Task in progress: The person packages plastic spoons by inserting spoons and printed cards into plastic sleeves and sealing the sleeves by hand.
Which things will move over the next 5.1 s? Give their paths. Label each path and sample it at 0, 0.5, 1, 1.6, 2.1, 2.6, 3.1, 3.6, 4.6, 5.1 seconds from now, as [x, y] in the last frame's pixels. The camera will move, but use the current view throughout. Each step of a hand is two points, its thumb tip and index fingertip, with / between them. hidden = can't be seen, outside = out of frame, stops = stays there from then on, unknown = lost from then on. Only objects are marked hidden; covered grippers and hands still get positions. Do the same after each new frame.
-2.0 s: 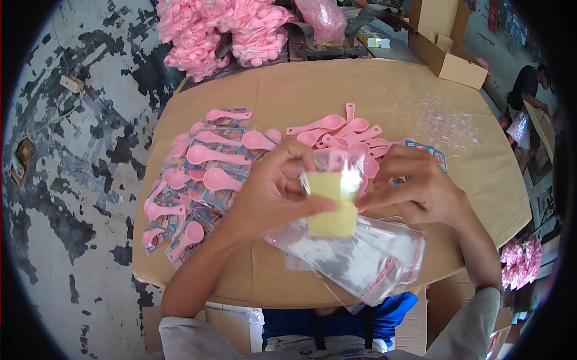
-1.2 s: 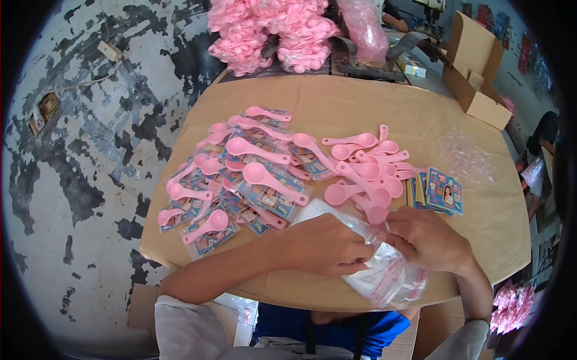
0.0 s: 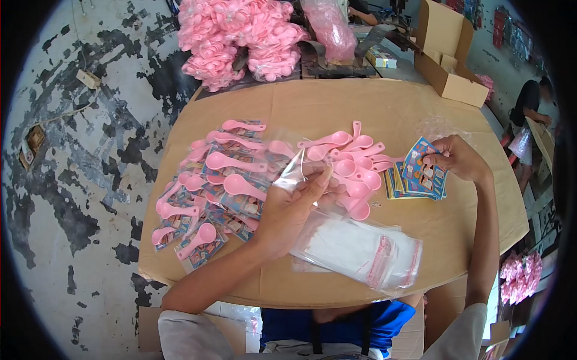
clear plastic sleeve: [302, 175] [286, 165] [299, 169] [294, 163] [330, 194] [287, 174] [310, 179] [299, 172] [308, 181] [381, 182]
blue printed card with yellow back: [423, 166] [371, 184] [356, 205] [350, 190] [333, 192] [260, 174] [283, 178] [276, 172] [281, 185] [364, 186]
pink plastic spoon: hidden hidden hidden hidden hidden hidden hidden [396, 154] [336, 172] [377, 193]
left hand: [325, 178]/[329, 168] [312, 166]/[309, 157] [334, 183]/[328, 168] [320, 170]/[327, 157] [358, 200]/[355, 163] [302, 170]/[292, 136] [327, 190]/[317, 156] [314, 172]/[302, 147] [316, 173]/[325, 152] [324, 177]/[305, 149]
right hand: [425, 160]/[425, 158] [379, 183]/[371, 180] [362, 208]/[355, 200] [362, 199]/[350, 194] [358, 202]/[350, 195] [372, 193]/[375, 188] [366, 195]/[365, 179] [396, 142]/[381, 131] [390, 165]/[379, 163] [412, 163]/[416, 168]

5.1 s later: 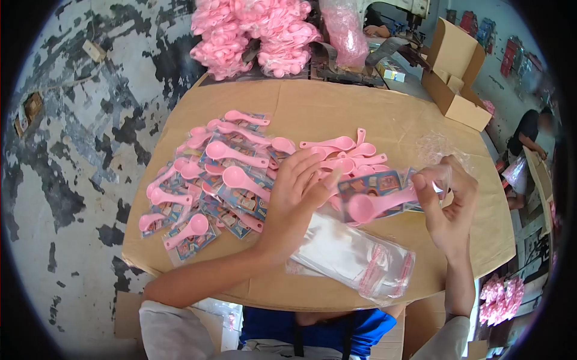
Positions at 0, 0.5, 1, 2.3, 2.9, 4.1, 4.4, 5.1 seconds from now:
clear plastic sleeve: [389, 192] [353, 216] [339, 243] [334, 274] [339, 228] [342, 233] [342, 234] hidden
blue printed card with yellow back: [371, 193] [352, 243] [334, 265] [322, 291] [339, 243] [339, 240] [339, 241] hidden
pink plastic spoon: [383, 202] [347, 215] [342, 231] [347, 259] [340, 210] [347, 210] [347, 209] hidden
left hand: [333, 180]/[314, 149] [373, 245]/[379, 210] [349, 208]/[356, 185] [350, 239]/[362, 208] [340, 185]/[355, 183] [332, 201]/[344, 199] [333, 204]/[340, 204] [287, 158]/[290, 132]
right hand: [421, 177]/[423, 182] [399, 201]/[404, 159] [388, 192]/[393, 173] [370, 213]/[379, 207] [460, 139]/[457, 130] [385, 210]/[373, 211] [384, 212]/[373, 210] [364, 245]/[375, 237]

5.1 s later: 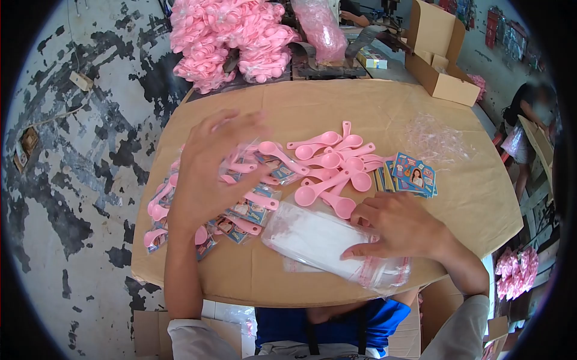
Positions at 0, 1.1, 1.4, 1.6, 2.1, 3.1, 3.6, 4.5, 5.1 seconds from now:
clear plastic sleeve: [334, 245] [321, 194] [310, 174] [276, 172] [267, 180] [300, 184] [307, 187] [358, 168] [361, 202]
blue printed card with yellow back: [415, 174] [415, 173] [411, 164] [409, 148] [348, 208] [275, 185] [280, 187] [353, 158] [359, 227]
pink plastic spoon: hidden hidden hidden hidden hidden hidden [357, 146] [385, 171] [368, 203]
left hand: [265, 161]/[263, 136] [347, 214]/[347, 200] [331, 192]/[329, 184] [321, 185]/[322, 174] [334, 196]/[330, 173] [321, 202]/[324, 181] [316, 195]/[305, 163] [315, 181]/[313, 154] [367, 239]/[373, 208]
right hand: [358, 236]/[368, 226] [418, 157]/[422, 146] [416, 154]/[416, 153] [418, 140]/[414, 148] [361, 213]/[350, 207] [363, 158]/[361, 154] [363, 156]/[361, 143] [403, 170]/[403, 155] [378, 167]/[369, 143]

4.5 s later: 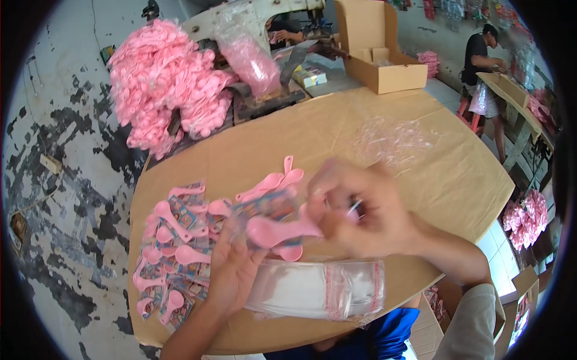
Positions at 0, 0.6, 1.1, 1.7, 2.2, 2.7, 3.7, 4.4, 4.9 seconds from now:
clear plastic sleeve: [279, 220] [296, 255] [303, 276] [300, 282] [277, 235] [285, 246] [286, 262] [201, 234] [201, 234]
blue printed card with yellow back: [266, 216] [300, 280] [304, 293] [298, 299] [284, 253] [286, 264] [283, 268] [200, 240] [200, 240]
pink plastic spoon: [290, 229] [304, 254] [309, 264] [314, 271] [276, 224] [280, 229] [283, 236] [201, 231] [201, 231]
clear plastic sleeve: hidden hidden hidden hidden hidden hidden hidden [300, 293] [298, 266]
left hand: [242, 243]/[244, 212] [306, 287]/[311, 253] [266, 253]/[274, 228] [270, 260]/[276, 230] [237, 224]/[241, 208] [245, 232]/[255, 223] [247, 254]/[250, 256] [250, 301]/[251, 280] [303, 311]/[299, 295]
right hand: [315, 219]/[308, 205] [286, 223]/[274, 199] [287, 238]/[278, 224] [297, 230]/[290, 225] [375, 129]/[373, 127] [279, 241]/[277, 231] [301, 238]/[282, 249] [306, 283]/[313, 270] [311, 238]/[314, 238]

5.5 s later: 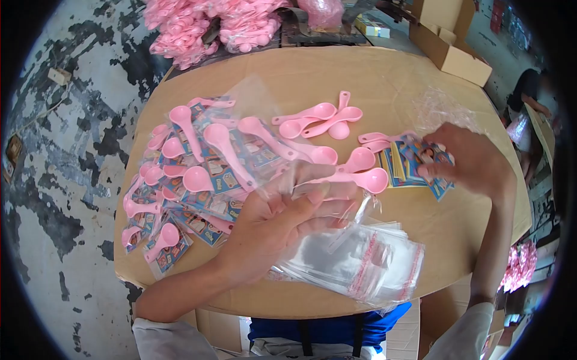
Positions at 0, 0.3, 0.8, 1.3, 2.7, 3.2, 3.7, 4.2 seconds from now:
clear plastic sleeve: [288, 166] [290, 186] [266, 169] [227, 170] [222, 145] [229, 147] [258, 151] [338, 181]
blue printed card with yellow back: [426, 160] [421, 148] [385, 158] [350, 175] [181, 152] [196, 152] [219, 151] [308, 174]
pink plastic spoon: [299, 126] [299, 126] [299, 126] [299, 126] hidden [361, 86] [412, 149] [373, 197]
left hand: [314, 182]/[334, 165] [321, 189]/[337, 187] [299, 164]/[320, 160] [269, 151]/[301, 131] [231, 139]/[220, 108] [234, 142]/[230, 111] [230, 146]/[243, 110] [301, 199]/[316, 155]
right hand: [430, 170]/[434, 144] [429, 166]/[430, 148] [397, 156]/[386, 155] [363, 176]/[352, 168] [331, 126]/[316, 107] [345, 105]/[340, 98] [420, 127]/[395, 140] [415, 191]/[410, 163]

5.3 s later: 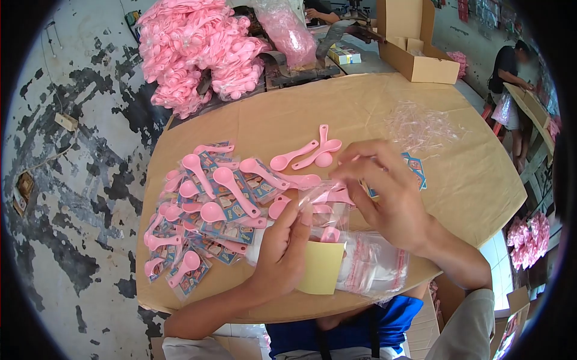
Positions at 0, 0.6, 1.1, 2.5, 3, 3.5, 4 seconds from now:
clear plastic sleeve: [320, 241] [322, 258] [318, 228] [317, 221] [324, 225] [325, 235] [211, 158]
blue printed card with yellow back: [318, 267] [318, 278] [319, 255] [320, 244] [324, 233] [325, 241] [212, 163]
pink plastic spoon: [328, 238] [335, 249] [326, 226] [322, 211] [326, 200] [324, 207] [212, 145]
left hand: [311, 215]/[317, 188] [320, 237]/[322, 199] [302, 204]/[307, 180] [289, 193]/[312, 181] [308, 200]/[317, 184] [288, 216]/[301, 215] [219, 181]/[194, 160]
right hand: [345, 194]/[337, 168] [335, 216]/[337, 200] [438, 119]/[442, 125] [330, 216]/[323, 201] [349, 195]/[330, 184] [355, 202]/[343, 206] [335, 235]/[337, 215]

